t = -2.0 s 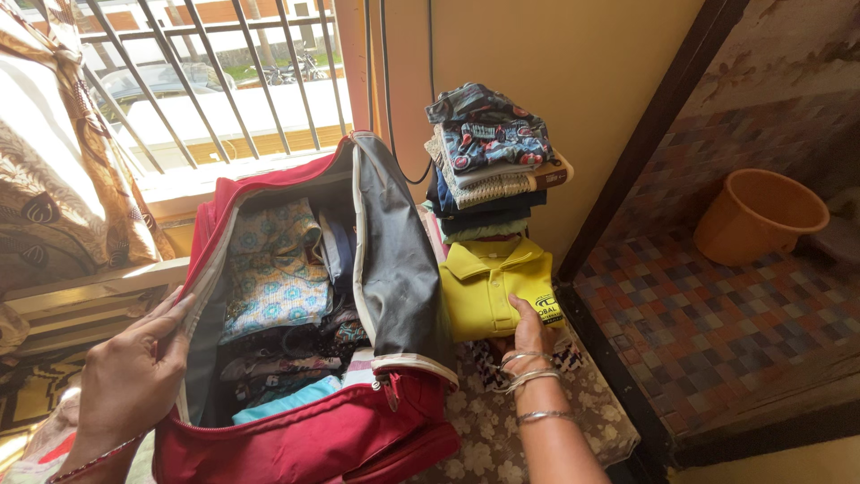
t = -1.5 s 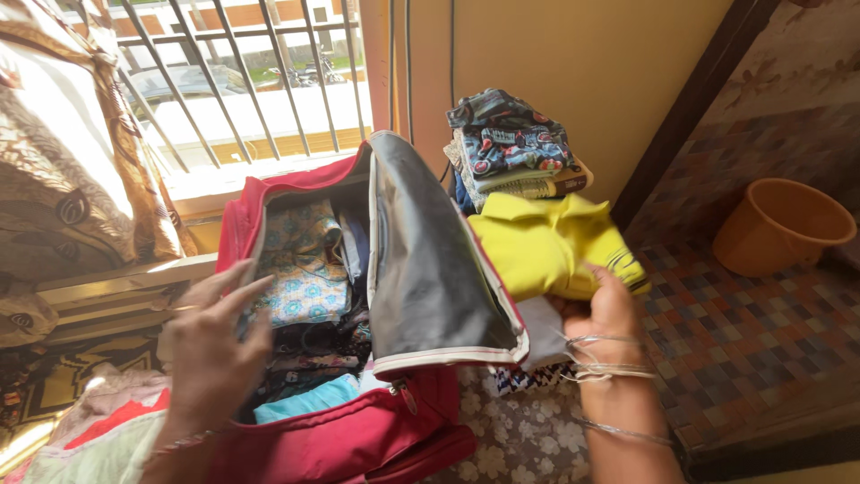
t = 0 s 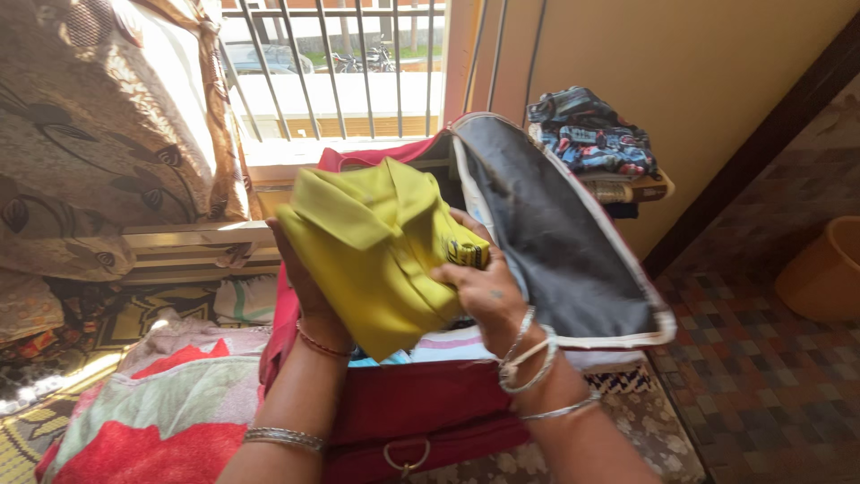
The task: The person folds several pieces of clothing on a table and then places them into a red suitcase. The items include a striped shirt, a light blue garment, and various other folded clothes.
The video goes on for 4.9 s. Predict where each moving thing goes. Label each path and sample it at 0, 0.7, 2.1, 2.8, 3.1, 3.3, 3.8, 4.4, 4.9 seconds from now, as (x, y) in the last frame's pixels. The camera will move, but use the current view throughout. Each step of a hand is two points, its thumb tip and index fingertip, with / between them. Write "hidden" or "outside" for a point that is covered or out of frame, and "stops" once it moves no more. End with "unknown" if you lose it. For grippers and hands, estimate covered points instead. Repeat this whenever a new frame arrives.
yellow polo shirt: (380, 253) (396, 295) (390, 334) (400, 340) (398, 335) (393, 329) (404, 330) stops
red suitcase bag with gray-lined flap: (423, 316) (423, 316) (423, 316) (423, 316) (423, 316) (408, 292) (422, 297) stops
left hand: (273, 223)/(337, 183) (354, 284)/(340, 277) (385, 346)/(382, 334) (384, 349)/(376, 312) (386, 358)/(399, 309) (429, 364)/(448, 339) (449, 362)/(478, 348) (448, 362)/(478, 339) (460, 358)/(451, 328)
right hand: (433, 269)/(445, 213) (432, 295)/(462, 261) (430, 340)/(428, 313) (423, 364)/(417, 323) (417, 327)/(422, 302) (446, 307)/(448, 259) (512, 289)/(526, 250) (634, 254)/(642, 241) (594, 350)/(591, 351)

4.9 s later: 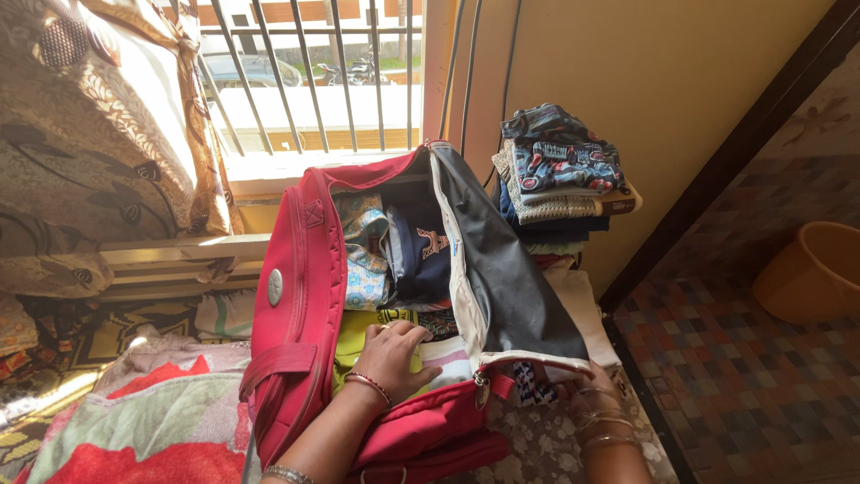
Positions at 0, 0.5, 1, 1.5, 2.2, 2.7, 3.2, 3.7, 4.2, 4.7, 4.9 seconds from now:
white folded garment: (578, 315) (579, 303) hidden hidden (595, 281) (675, 282) (445, 202) (391, 260) (387, 252) (404, 265) (420, 245)
left hand: (436, 372)/(427, 341) (442, 329)/(436, 306) (542, 333)/(503, 261) (539, 338)/(504, 247) (504, 304)/(482, 252) (518, 294)/(503, 255) (529, 352)/(512, 286) (414, 305)/(388, 256) (391, 284)/(391, 284) (409, 279)/(413, 269) (399, 261)/(409, 246)
right hand: (572, 359)/(569, 360) (585, 317)/(578, 329) (594, 331)/(599, 339) (566, 343)/(572, 342) (593, 335)/(595, 337) (702, 294)/(704, 288) (475, 233)/(460, 219) (434, 257)/(415, 250) (429, 277)/(428, 268) (440, 318)/(444, 308) (447, 302)/(458, 295)

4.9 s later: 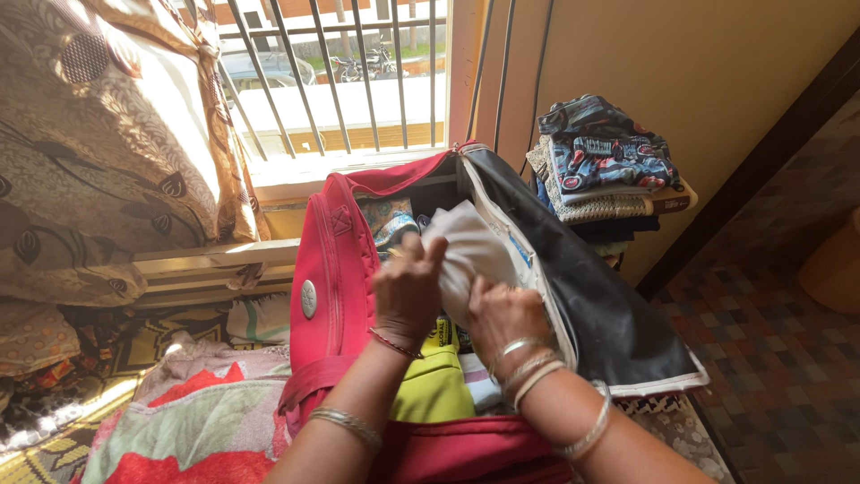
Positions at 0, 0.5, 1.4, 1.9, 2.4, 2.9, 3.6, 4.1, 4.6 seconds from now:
white folded garment: (468, 255) (494, 331) (524, 389) stops
rust orange garment: (627, 328) (627, 328) (627, 328) (627, 328) (627, 328) (624, 334) (638, 256) (397, 272) (375, 376)
left hand: (431, 265)/(440, 250) (464, 314)/(474, 301) (489, 278)/(489, 288) (512, 280)/(529, 285) (425, 239)/(443, 255) (429, 269)/(404, 267) (401, 259)/(386, 274) (372, 322)/(383, 316) (361, 356)/(367, 348)
right hand: (480, 307)/(491, 299) (468, 392)/(474, 383) (540, 301)/(550, 296) (505, 311)/(517, 302) (569, 341)/(585, 323) (584, 348)/(592, 317) (621, 239)/(597, 232) (389, 242)/(399, 233) (357, 391)/(359, 389)

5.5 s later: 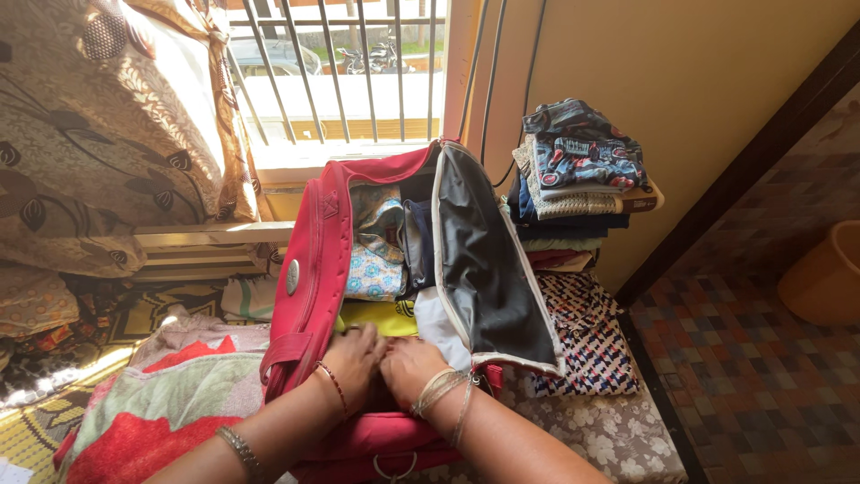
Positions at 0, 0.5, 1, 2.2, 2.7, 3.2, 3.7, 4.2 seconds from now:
rust orange garment: (382, 363) (385, 368) (401, 360) (399, 376) (399, 376) (399, 376) hidden hidden
multicolored houndstooth garment: (583, 336) (583, 336) (583, 336) (567, 304) (459, 225) (397, 303) (423, 330) (430, 334)
left hand: (365, 385)/(372, 342) (350, 393)/(363, 374) (374, 376)/(375, 331) (457, 280)/(455, 265) (434, 200)/(484, 219) (375, 288)/(386, 269) (398, 345)/(373, 302) (392, 359)/(422, 292)
right hand: (396, 381)/(399, 378) (406, 346)/(411, 330) (440, 296)/(440, 270) (595, 325)/(579, 311) (508, 283)/(488, 250) (426, 321)/(411, 312) (472, 355)/(472, 349) (472, 376)/(462, 361)

